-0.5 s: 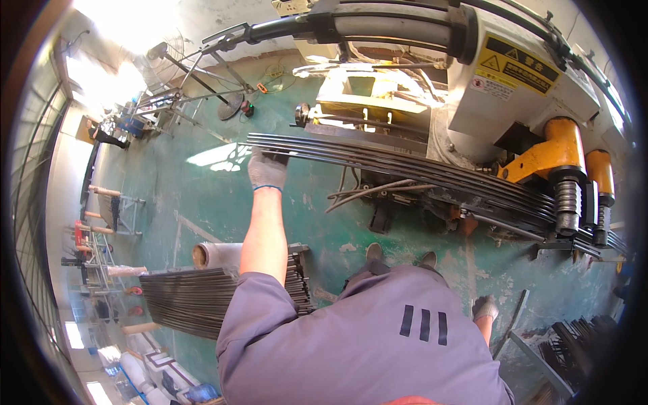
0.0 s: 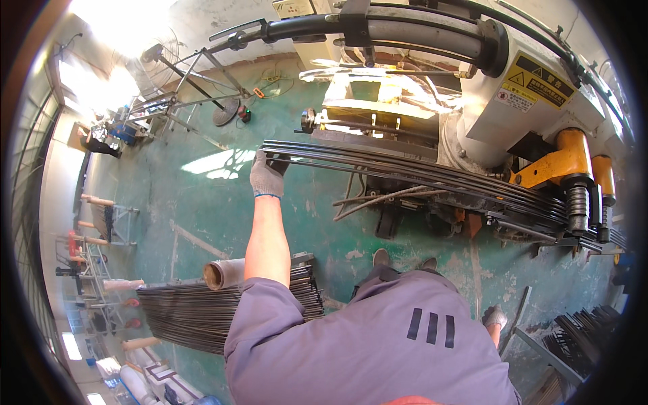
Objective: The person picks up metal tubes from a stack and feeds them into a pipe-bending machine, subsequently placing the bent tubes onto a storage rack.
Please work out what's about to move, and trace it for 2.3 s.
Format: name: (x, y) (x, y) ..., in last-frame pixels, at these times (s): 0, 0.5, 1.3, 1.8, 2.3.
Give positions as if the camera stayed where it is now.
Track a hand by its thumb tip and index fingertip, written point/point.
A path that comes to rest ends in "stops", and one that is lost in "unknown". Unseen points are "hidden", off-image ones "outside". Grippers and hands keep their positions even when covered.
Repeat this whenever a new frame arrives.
bundle of long dark metal tubes: (456, 181) (452, 183) (461, 221) (457, 204) (483, 187)
left hand: (261, 150)/(268, 145) (261, 147)/(263, 138) (386, 209)/(385, 197) (399, 196)/(405, 195) (419, 209)/(420, 205)
right hand: (496, 303)/(492, 304) (496, 302)/(490, 305) (504, 267)/(502, 270) (504, 274)/(501, 278) (505, 295)/(500, 298)

